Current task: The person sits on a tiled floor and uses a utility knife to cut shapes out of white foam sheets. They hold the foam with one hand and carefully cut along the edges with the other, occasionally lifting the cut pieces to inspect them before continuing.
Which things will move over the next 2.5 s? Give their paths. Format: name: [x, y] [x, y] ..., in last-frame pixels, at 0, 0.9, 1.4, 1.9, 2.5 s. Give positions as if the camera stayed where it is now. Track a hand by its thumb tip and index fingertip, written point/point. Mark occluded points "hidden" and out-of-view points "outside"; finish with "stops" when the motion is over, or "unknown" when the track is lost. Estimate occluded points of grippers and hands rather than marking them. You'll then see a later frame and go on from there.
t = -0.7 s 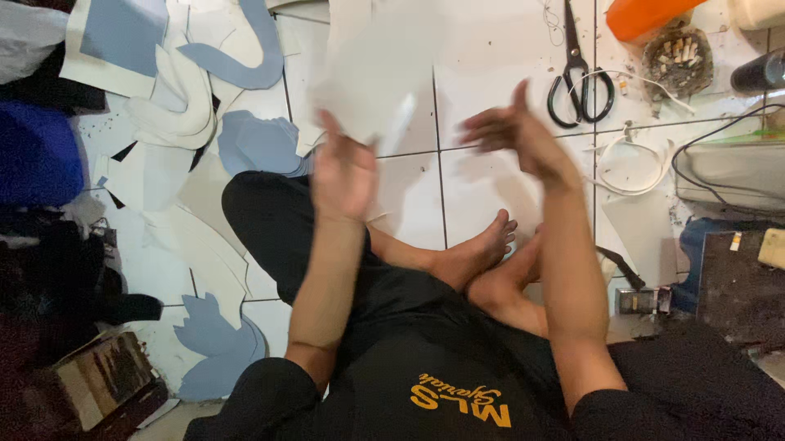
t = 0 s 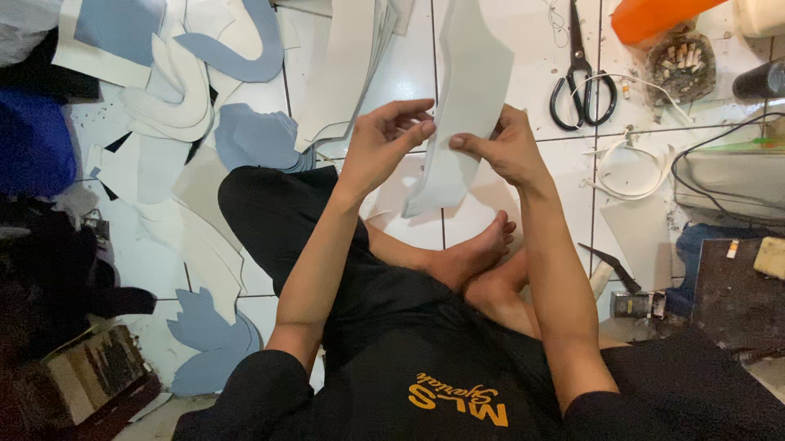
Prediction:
cut white foam piece: [464, 104] [353, 115] [200, 239] stops
long white foam sheet: [343, 67] [343, 67] [343, 67] [343, 67] outside
left hand: [437, 126]/[431, 106] [337, 112]/[322, 86] [195, 252]/[176, 248] [367, 67]/[299, 38] [363, 52]/[300, 21]
right hand: [443, 142]/[455, 116] [472, 113]/[469, 117] [548, 100]/[558, 98] [512, 140]/[537, 131] [510, 139]/[534, 135]

